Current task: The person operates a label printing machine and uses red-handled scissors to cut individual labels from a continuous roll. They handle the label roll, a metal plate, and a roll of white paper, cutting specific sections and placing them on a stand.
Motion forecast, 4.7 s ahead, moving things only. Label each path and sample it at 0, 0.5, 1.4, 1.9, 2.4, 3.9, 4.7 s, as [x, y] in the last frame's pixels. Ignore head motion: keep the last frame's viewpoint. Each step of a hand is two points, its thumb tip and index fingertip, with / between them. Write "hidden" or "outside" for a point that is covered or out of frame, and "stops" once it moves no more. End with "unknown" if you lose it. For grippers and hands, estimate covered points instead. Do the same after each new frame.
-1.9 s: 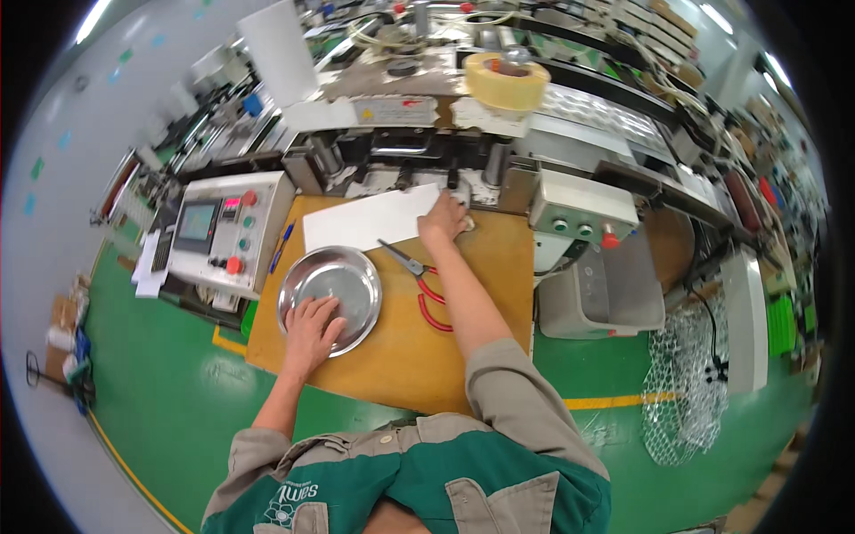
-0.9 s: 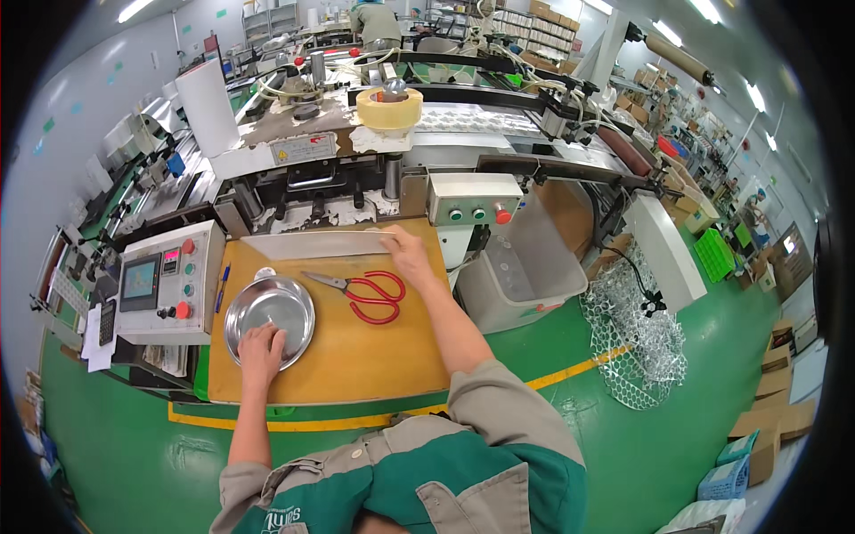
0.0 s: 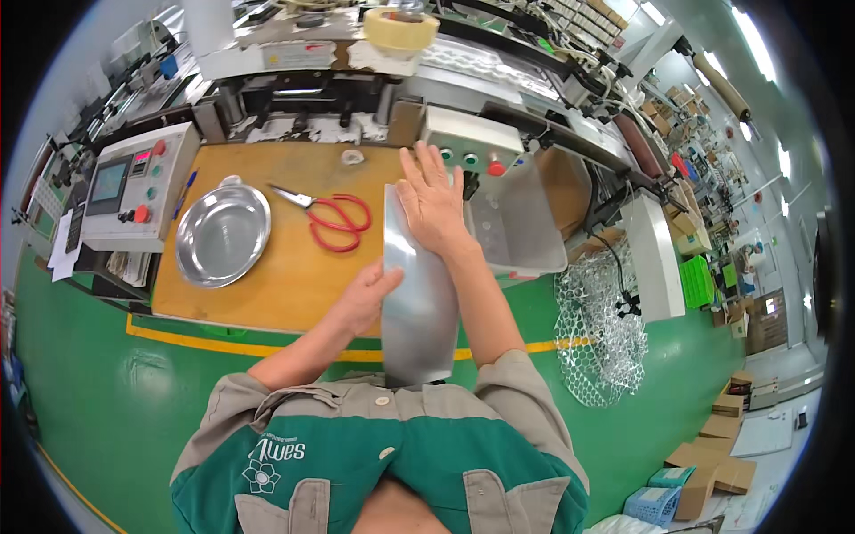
white sheet with silver foil side: [419, 287] [464, 168] [486, 77] [468, 77] stops
left hand: [399, 271]/[413, 259] [422, 158]/[433, 153] [489, 138]/[479, 123] stops
right hand: [400, 191]/[407, 153] [522, 243]/[512, 222] [487, 78]/[473, 60] [473, 94]/[458, 79] [470, 95]/[456, 81] [488, 98]/[480, 95] [496, 98]/[481, 94]

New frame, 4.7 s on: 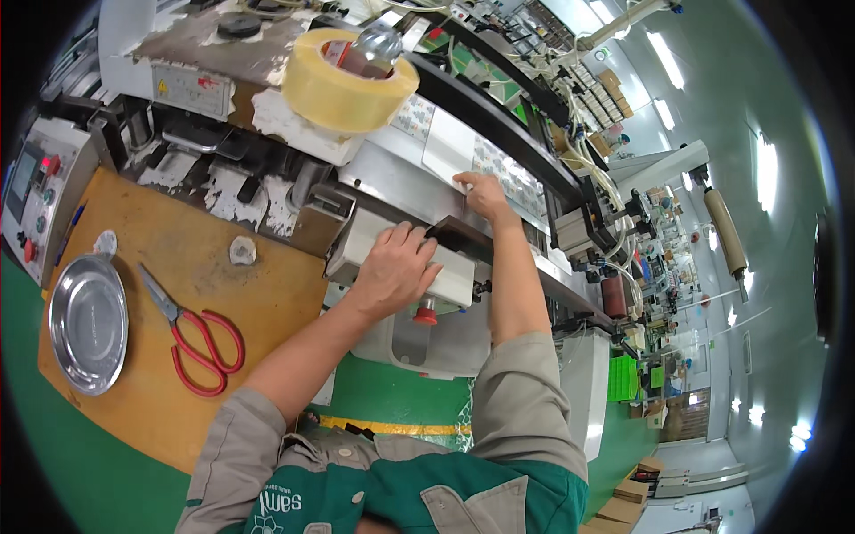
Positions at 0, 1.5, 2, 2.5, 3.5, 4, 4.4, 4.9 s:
white sheet with silver foil side: [449, 144] [460, 155] [460, 157] [460, 154] [461, 166] stops
red-handled scissors: [184, 326] [184, 326] [184, 326] [184, 326] [184, 326] [190, 325] [206, 310] [179, 296]
left hand: [436, 269]/[434, 242] [428, 263]/[430, 240] [421, 260]/[427, 238] [424, 260]/[430, 240] [414, 269]/[426, 231] [179, 490]/[183, 473] [139, 498]/[137, 483] [70, 434]/[71, 420]
right hand: [472, 192]/[455, 180] [454, 188]/[447, 181] [449, 182]/[443, 177] [452, 185]/[446, 174] outside [227, 341]/[231, 315] [235, 325]/[248, 299] [199, 317]/[224, 315]

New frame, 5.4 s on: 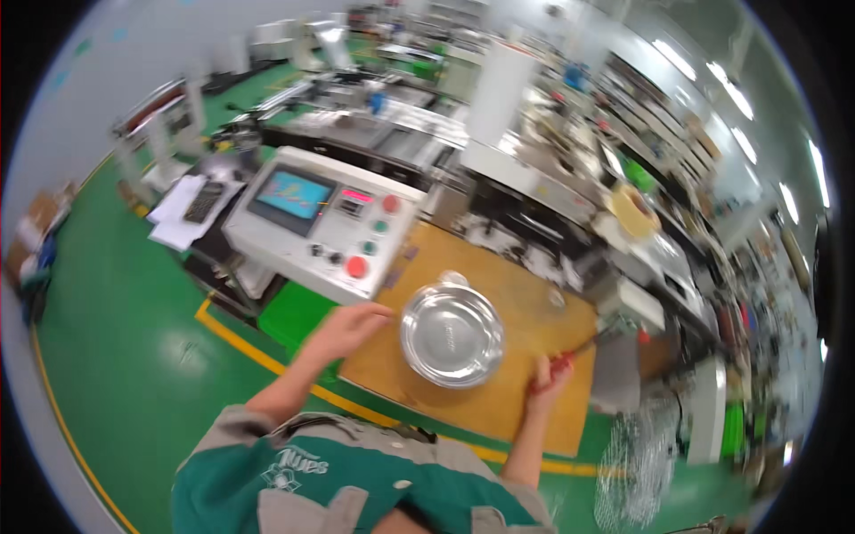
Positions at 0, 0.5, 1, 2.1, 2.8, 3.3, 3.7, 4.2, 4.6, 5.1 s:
red-handled scissors: [566, 358] [569, 356] [562, 355] [573, 360] [568, 351] [572, 324] [578, 298] [579, 269] [557, 320] [560, 339]
strip of clear tape: hidden hidden hidden hidden hidden [594, 224] [593, 227] [587, 215] [571, 236] [605, 326]
left hand: [385, 322]/[389, 315] [332, 325]/[340, 322] [362, 348]/[370, 348] [401, 264]/[410, 259] [594, 204]/[590, 164] [587, 219]/[579, 216] [587, 220]/[580, 221] [582, 217]/[576, 218] [561, 237]/[557, 230] [601, 327]/[603, 317]
right hand: [546, 362]/[558, 357] [553, 357]/[569, 347] [537, 356]/[551, 357] [548, 360]/[558, 363] [540, 352]/[556, 354] [555, 343]/[563, 329] [589, 310]/[566, 302] [580, 283]/[572, 276] [557, 335]/[573, 325] [603, 331]/[606, 330]

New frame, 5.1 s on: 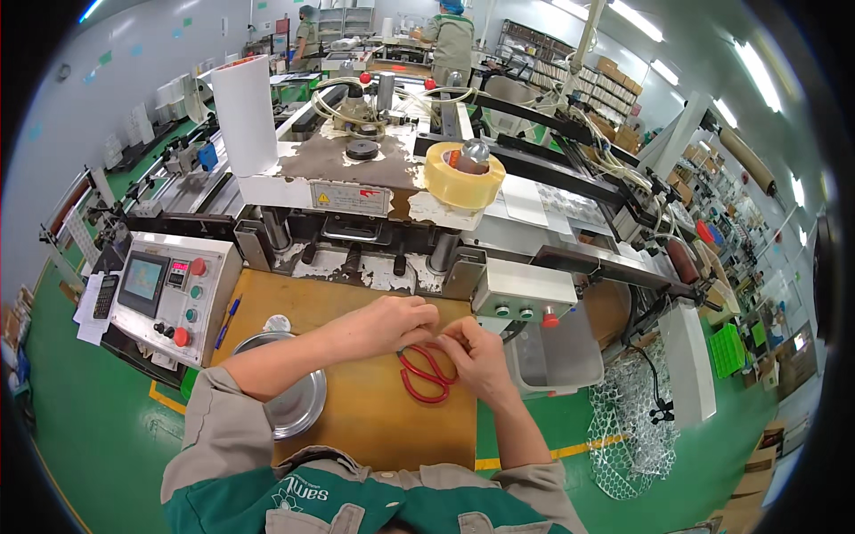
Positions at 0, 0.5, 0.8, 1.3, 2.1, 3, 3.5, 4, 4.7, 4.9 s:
strip of clear tape: [438, 335] [479, 337] [544, 275] [537, 222] [529, 224] [525, 226] hidden hidden hidden hidden
left hand: [428, 339]/[430, 325] [435, 195]/[398, 111] [446, 196]/[412, 123] [413, 181]/[407, 140] [413, 184]/[409, 142] [414, 183]/[408, 145] [407, 182]/[404, 145] [407, 180]/[405, 145] [406, 179]/[404, 145] [401, 180]/[404, 152]
right hand: [439, 340]/[447, 338] [483, 329]/[489, 331] [558, 273]/[559, 280] [537, 217]/[539, 223] [530, 223]/[535, 229] [525, 229]/[539, 234] [500, 227]/[517, 228] [493, 226]/[525, 224] [506, 232]/[520, 236] [489, 264]/[500, 266]

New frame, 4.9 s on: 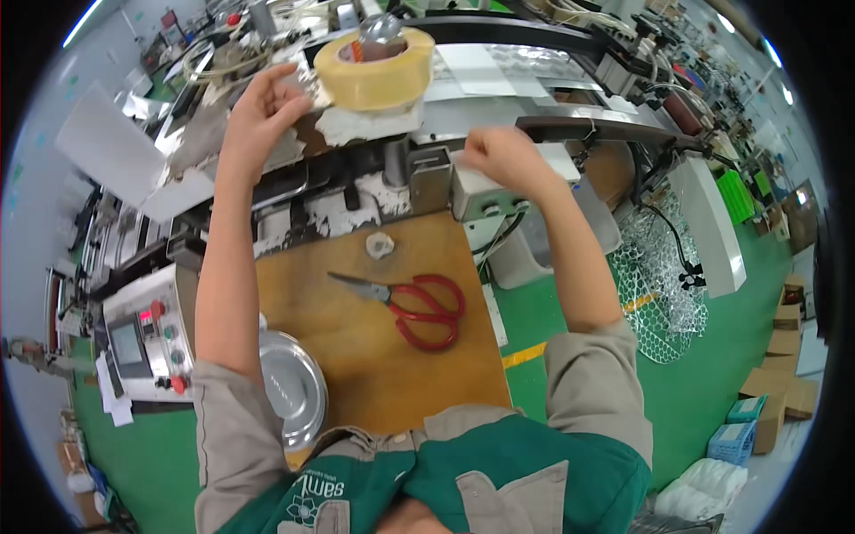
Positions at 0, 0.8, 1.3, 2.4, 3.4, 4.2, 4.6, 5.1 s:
red-handled scissors: [399, 299] [420, 305] [396, 224] [405, 295] [415, 292] stops
strip of clear tape: hidden [329, 143] [272, 179] hidden [483, 403] [544, 82] [499, 40] [475, 33]
left hand: [305, 104]/[297, 71] [302, 170]/[298, 177] [246, 190]/[243, 202] [363, 348]/[350, 340] [470, 406]/[463, 400] [538, 173]/[532, 151] [542, 177]/[513, 140] [539, 179]/[510, 151]
right hand: [460, 159]/[474, 157] [444, 336]/[428, 292] [392, 242]/[372, 211] [412, 296]/[402, 264] [495, 403]/[498, 392] [553, 94]/[553, 96] [497, 35]/[500, 37] [473, 39]/[478, 37]

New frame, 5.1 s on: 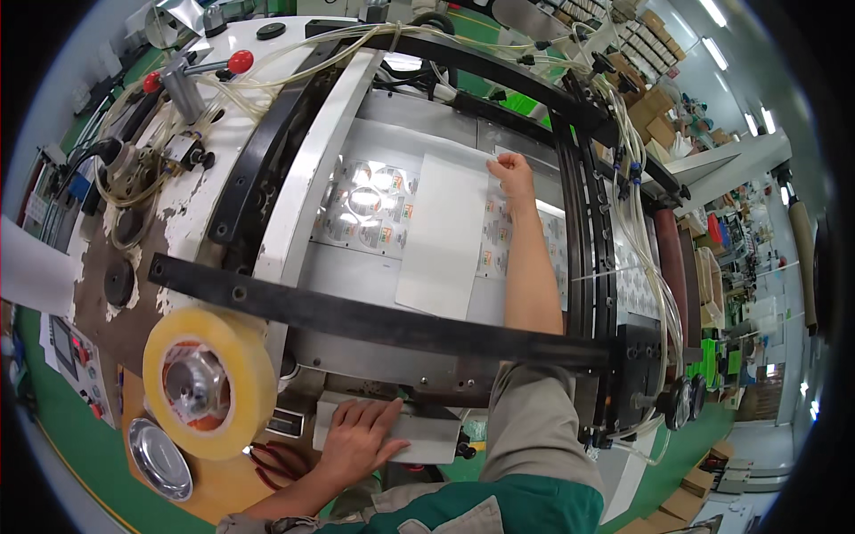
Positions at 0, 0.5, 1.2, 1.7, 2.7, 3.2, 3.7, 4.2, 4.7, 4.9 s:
strip of clear tape: [494, 154] [478, 173] [488, 156] [483, 172] hidden hidden hidden hidden hidden hidden
left hand: [406, 444]/[397, 402] [401, 446]/[392, 407] [397, 445]/[389, 414] [396, 446]/[389, 416] [393, 451]/[384, 425] [398, 445]/[386, 428] [395, 441]/[393, 412] stops
right hand: [486, 162]/[496, 159] [484, 169]/[491, 164] [478, 171]/[489, 165] [479, 174]/[499, 163] [468, 173]/[474, 155] [481, 161]/[497, 148] [469, 226]/[472, 207] [464, 263]/[481, 240] [457, 305]/[474, 280] [455, 325]/[470, 300]

